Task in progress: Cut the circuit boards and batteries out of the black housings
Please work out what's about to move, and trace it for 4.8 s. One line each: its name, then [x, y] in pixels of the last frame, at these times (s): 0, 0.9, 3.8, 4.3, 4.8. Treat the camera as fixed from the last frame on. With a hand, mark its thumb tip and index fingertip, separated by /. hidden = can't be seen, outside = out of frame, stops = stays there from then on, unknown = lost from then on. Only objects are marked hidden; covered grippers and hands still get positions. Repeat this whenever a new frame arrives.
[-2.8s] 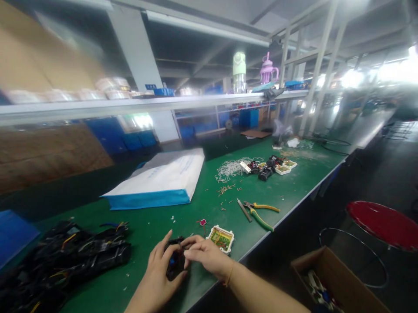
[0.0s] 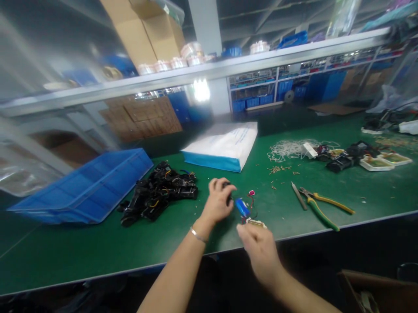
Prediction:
black plastic housing: [227, 193] [249, 205] hidden hidden hidden
white cover with circuit board and battery: [255, 226] outside hidden hidden hidden
black plastic housing: [340, 163] [340, 163] [340, 155] [354, 163] [379, 146]
left hand: [227, 200]/[230, 189] [257, 215]/[260, 199] unknown
right hand: [237, 236]/[249, 256] outside [328, 159]/[355, 153] [347, 156]/[355, 157] [375, 134]/[366, 134]

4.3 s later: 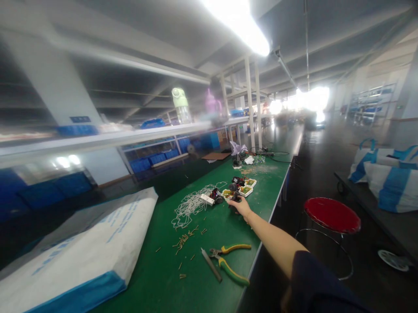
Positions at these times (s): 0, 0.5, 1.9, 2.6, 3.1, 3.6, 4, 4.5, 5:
black plastic housing: [236, 202] [225, 205] outside outside outside outside outside outside outside
white cover with circuit board: [227, 193] [219, 210] outside outside outside outside outside stops
yellow and green cutting pliers: [227, 257] [227, 257] [227, 257] [228, 265] outside outside outside outside outside
right hand: [230, 200]/[235, 197] [223, 192]/[222, 190] outside/[173, 310] [227, 274]/[229, 252] outside outside outside outside outside

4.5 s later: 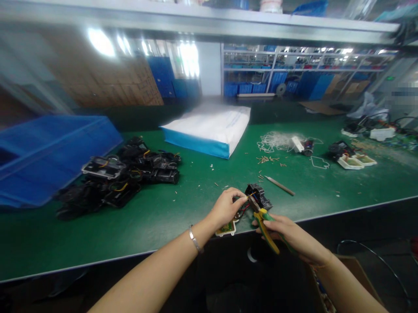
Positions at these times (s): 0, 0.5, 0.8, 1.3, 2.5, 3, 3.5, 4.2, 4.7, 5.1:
black plastic housing: [258, 197] [257, 197] [256, 197] [255, 196] [252, 197] [250, 200] [248, 195] [266, 191] [251, 201] [251, 201]
white cover with circuit board: [225, 227] [225, 227] [225, 227] [225, 227] [225, 227] [225, 227] [230, 223] [213, 198] [212, 195] [213, 192]
yellow and green cutting pliers: [266, 223] [266, 222] [269, 222] [265, 216] [267, 220] [308, 191] [318, 199] stops
left hand: [247, 198]/[248, 202] [247, 198]/[247, 202] [247, 199]/[248, 202] [247, 199]/[249, 203] [247, 199]/[249, 203] [241, 193]/[244, 193] [231, 241]/[237, 208] [213, 210]/[219, 184] [214, 206]/[216, 180] [213, 200]/[208, 176]
right hand: [265, 220]/[255, 219] [263, 219]/[258, 224] [262, 218]/[261, 228] [260, 218]/[263, 229] [266, 217]/[256, 214] [303, 193]/[311, 183] [249, 204]/[244, 186] [263, 197]/[271, 184] [271, 192]/[267, 187] [277, 187]/[281, 185]

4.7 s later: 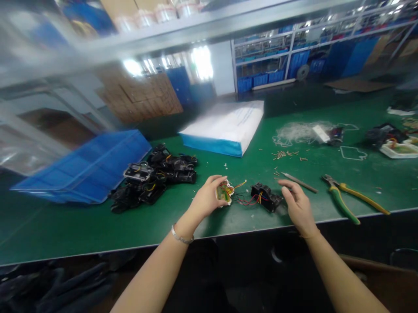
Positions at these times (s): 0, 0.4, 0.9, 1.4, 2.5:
white cover with circuit board: [225, 192] [227, 189] [230, 189] [232, 187] [225, 188]
slim pointed metal tool: [300, 182] [292, 181] [245, 197] [240, 197] [237, 195]
left hand: [227, 203]/[228, 179] [227, 197]/[222, 175] [231, 196]/[231, 183] [237, 192]/[236, 184] [231, 186]/[227, 184]
right hand: [286, 189]/[281, 184] [295, 183]/[300, 181] [247, 203]/[244, 191] [242, 203]/[239, 193] [240, 199]/[235, 193]

